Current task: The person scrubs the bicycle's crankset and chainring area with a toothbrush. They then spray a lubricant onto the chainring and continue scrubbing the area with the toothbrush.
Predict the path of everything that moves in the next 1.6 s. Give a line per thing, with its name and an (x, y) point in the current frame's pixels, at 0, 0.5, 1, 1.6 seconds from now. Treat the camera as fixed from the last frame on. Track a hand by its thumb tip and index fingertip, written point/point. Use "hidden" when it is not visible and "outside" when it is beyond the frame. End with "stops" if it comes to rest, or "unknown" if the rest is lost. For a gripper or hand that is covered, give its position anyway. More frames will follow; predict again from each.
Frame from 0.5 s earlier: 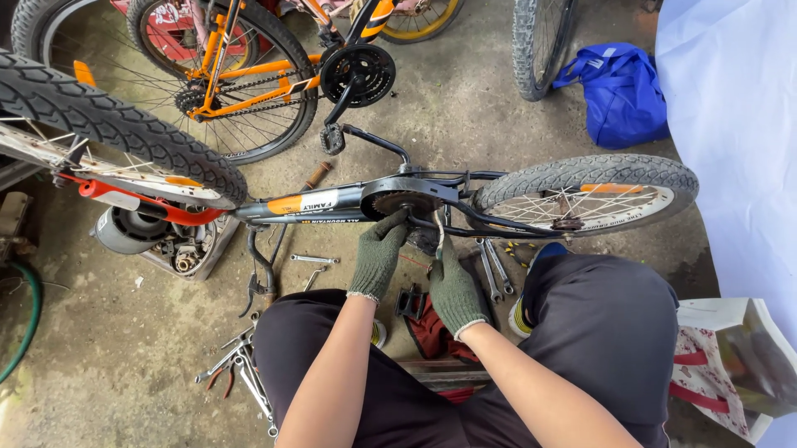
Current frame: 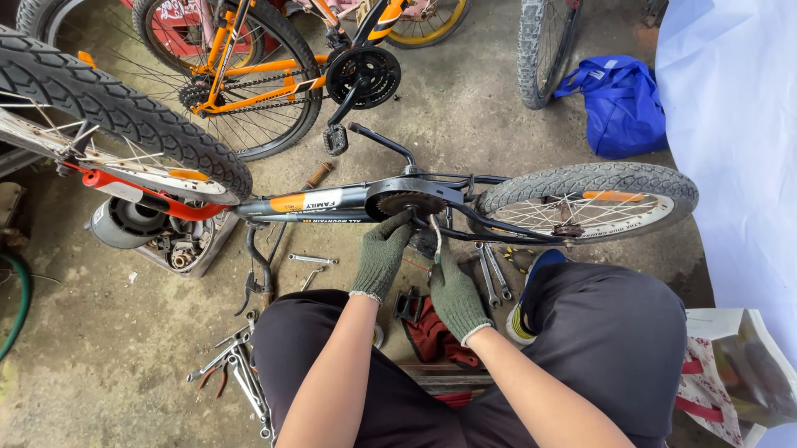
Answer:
white toothbrush: (438, 239) (445, 239) (448, 239) (454, 235)
right hand: (434, 268)/(435, 248) (442, 265)/(441, 251) (443, 271)/(440, 267) (453, 273)/(452, 258)

